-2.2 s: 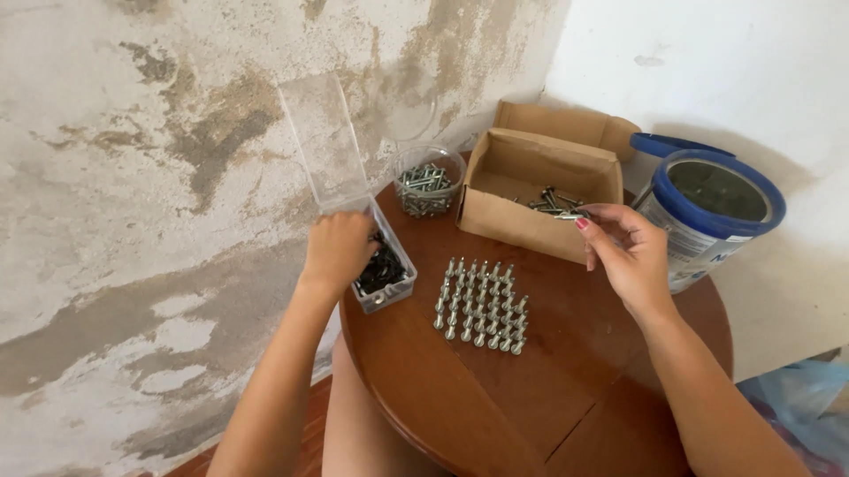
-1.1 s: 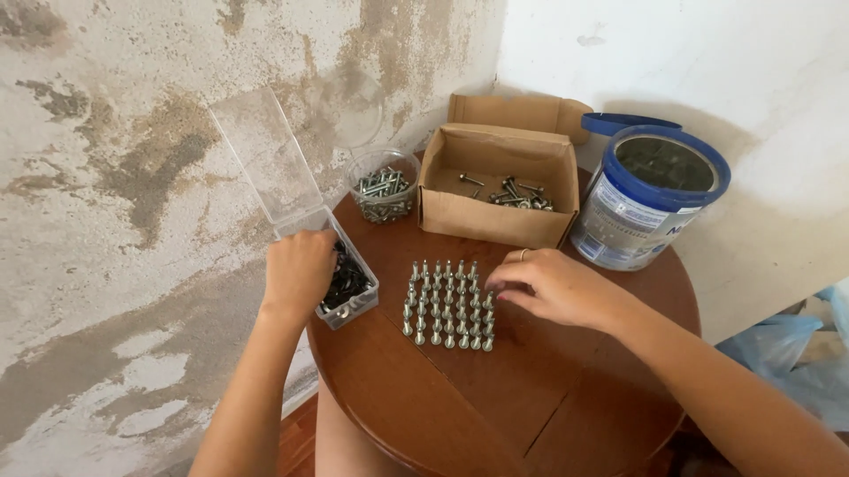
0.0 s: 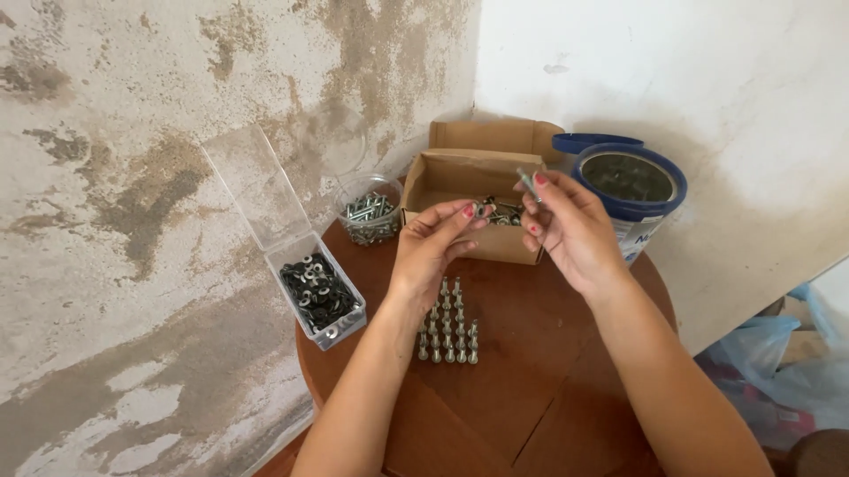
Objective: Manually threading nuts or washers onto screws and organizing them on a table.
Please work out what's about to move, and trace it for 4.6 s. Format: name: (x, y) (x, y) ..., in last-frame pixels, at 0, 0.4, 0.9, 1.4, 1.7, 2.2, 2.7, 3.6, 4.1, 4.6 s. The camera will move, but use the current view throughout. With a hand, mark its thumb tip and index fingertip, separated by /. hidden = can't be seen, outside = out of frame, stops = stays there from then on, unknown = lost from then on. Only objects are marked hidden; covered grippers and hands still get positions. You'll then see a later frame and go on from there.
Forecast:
silver hex-head screw: (529, 184) (497, 223) (500, 227) (493, 221) (497, 225) (490, 223) (496, 225) stops
black and silver washer: (479, 209) (475, 221) (480, 226) (476, 219) (482, 223) (477, 218) (483, 222) stops
left hand: (473, 213)/(473, 202) (470, 222)/(466, 211) (477, 227)/(470, 213) (472, 220)/(462, 206) (481, 223)/(471, 207) (475, 219)/(462, 204) (486, 222)/(470, 200) (487, 227)/(477, 208) stops
right hand: (539, 181)/(523, 182) (511, 220)/(515, 209) (501, 231)/(515, 214) (503, 227)/(508, 219) (510, 218)/(504, 246) (492, 234)/(497, 219) (513, 219)/(495, 231) (506, 229)/(493, 231) (506, 229)/(494, 225) (509, 226)/(491, 235)

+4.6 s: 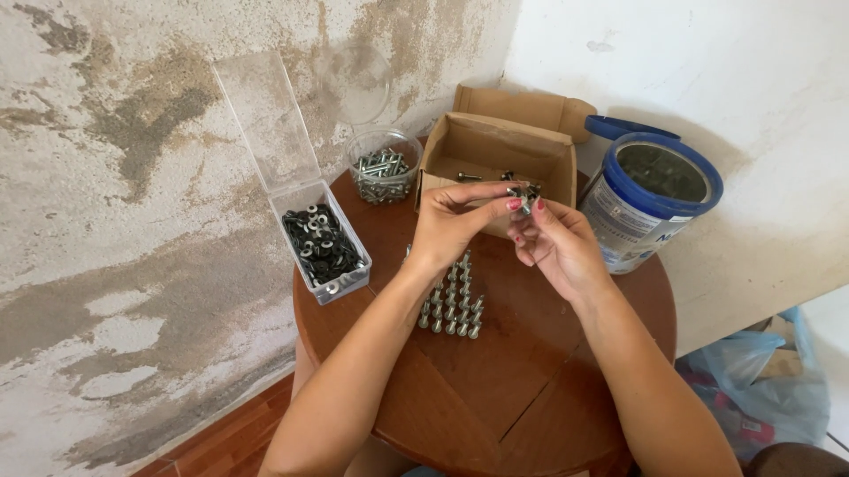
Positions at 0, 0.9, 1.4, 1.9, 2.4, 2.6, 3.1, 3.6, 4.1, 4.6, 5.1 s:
silver hex-head screw: (524, 204) (525, 204) (522, 202) (524, 203) (526, 205) (524, 203) (526, 204) (524, 197) (514, 195) (503, 203) (514, 212)
left hand: (522, 203)/(515, 183) (519, 202)/(510, 182) (523, 200)/(511, 180) (520, 201)/(510, 182) (522, 203)/(514, 185) (520, 200)/(510, 183) (523, 207)/(515, 185) (527, 210)/(516, 188) (512, 207)/(509, 184) (505, 217)/(506, 193) (512, 225)/(515, 201)
right hand: (536, 203)/(514, 209) (536, 201)/(520, 206) (532, 205)/(522, 206) (533, 208)/(522, 202) (544, 193)/(519, 215) (525, 214)/(522, 200) (540, 200)/(522, 210) (547, 192)/(528, 206) (532, 203)/(530, 192) (522, 208)/(519, 203) (537, 193)/(527, 226)

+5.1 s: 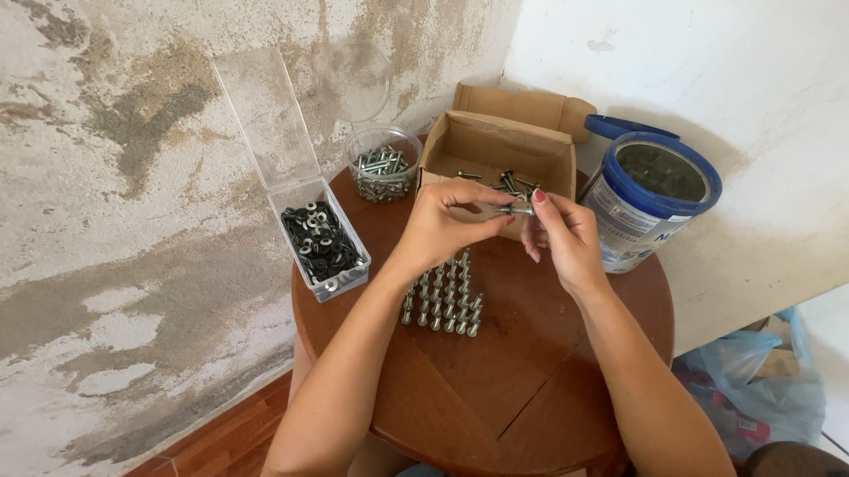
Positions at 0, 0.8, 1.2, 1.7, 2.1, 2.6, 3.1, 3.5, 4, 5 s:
right hand: (538, 192)/(527, 225) (532, 196)/(522, 225) (538, 188)/(526, 225) (524, 212)/(522, 202) (533, 193)/(523, 231) (522, 211)/(522, 203) (529, 197)/(522, 227) (529, 201)/(524, 211) (525, 201)/(519, 219) (524, 206)/(519, 210)

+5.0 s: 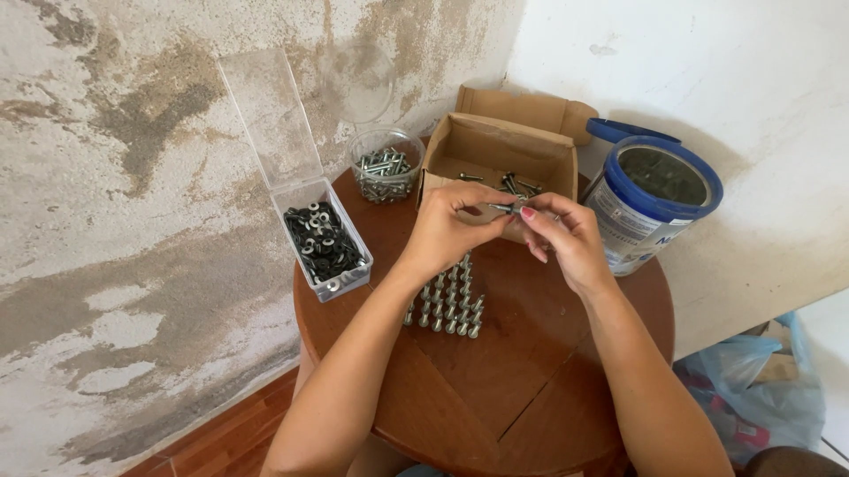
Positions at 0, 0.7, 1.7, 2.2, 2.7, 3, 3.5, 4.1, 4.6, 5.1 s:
right hand: (527, 208)/(522, 213) (527, 203)/(524, 215) (524, 212)/(522, 211) (527, 202)/(520, 234) (522, 208)/(516, 217) (526, 201)/(520, 237) (523, 210)/(517, 209) (538, 202)/(530, 226) (521, 224)/(497, 215) (519, 226)/(501, 216)

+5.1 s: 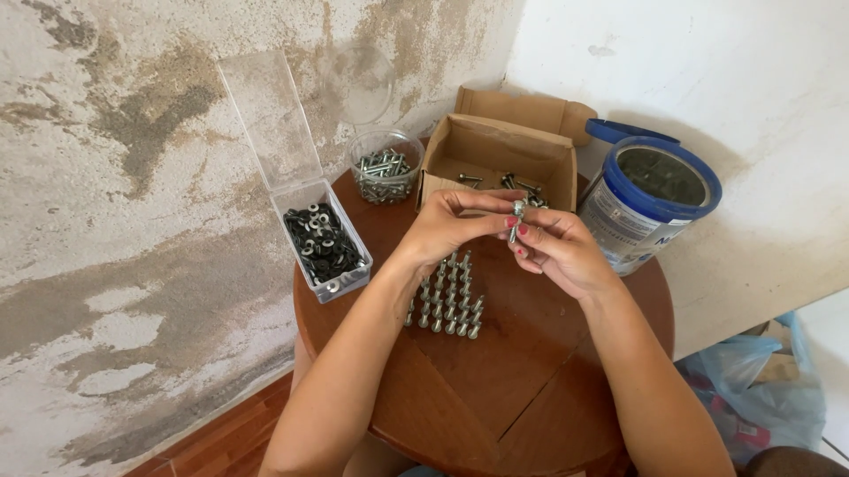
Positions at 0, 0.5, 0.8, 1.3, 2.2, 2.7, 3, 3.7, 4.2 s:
right hand: (519, 226)/(501, 216) (520, 229)/(503, 215) (520, 231)/(501, 214) (517, 236)/(505, 218) (519, 234)/(498, 216) (508, 248)/(511, 235) (518, 241)/(504, 222) (507, 248)/(510, 232) (507, 243)/(498, 227)

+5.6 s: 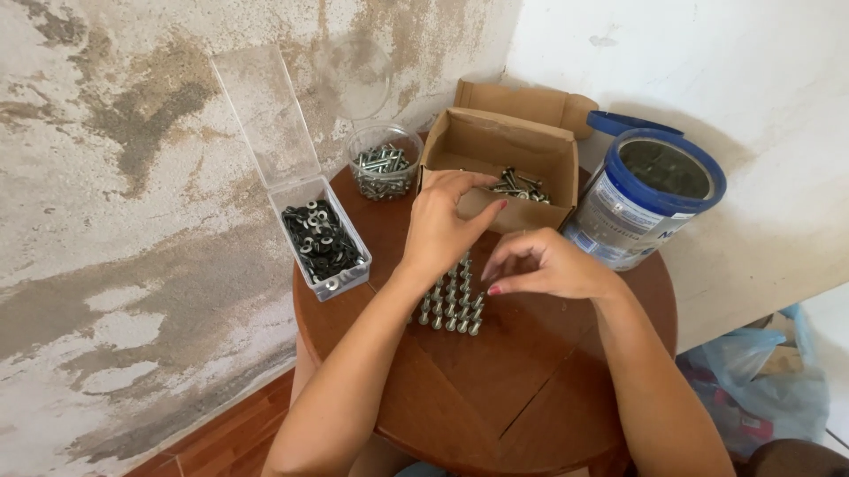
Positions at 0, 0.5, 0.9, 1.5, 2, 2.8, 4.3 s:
silver hex-head screw: (478, 302) (478, 302) (478, 302) (478, 302) (478, 302) (515, 240) (508, 208)
black and silver washer: hidden hidden hidden hidden hidden (526, 214) (501, 201)
left hand: (501, 206)/(495, 182) (502, 200)/(499, 178) (407, 187)/(404, 165) (329, 248)/(329, 237) (322, 236)/(314, 235) (529, 221)/(521, 209) (501, 210)/(494, 192)
right hand: (491, 292)/(485, 278) (479, 302)/(479, 292) (480, 300)/(478, 291) (485, 302)/(477, 293) (482, 304)/(474, 297) (493, 252)/(500, 231) (515, 213)/(507, 205)

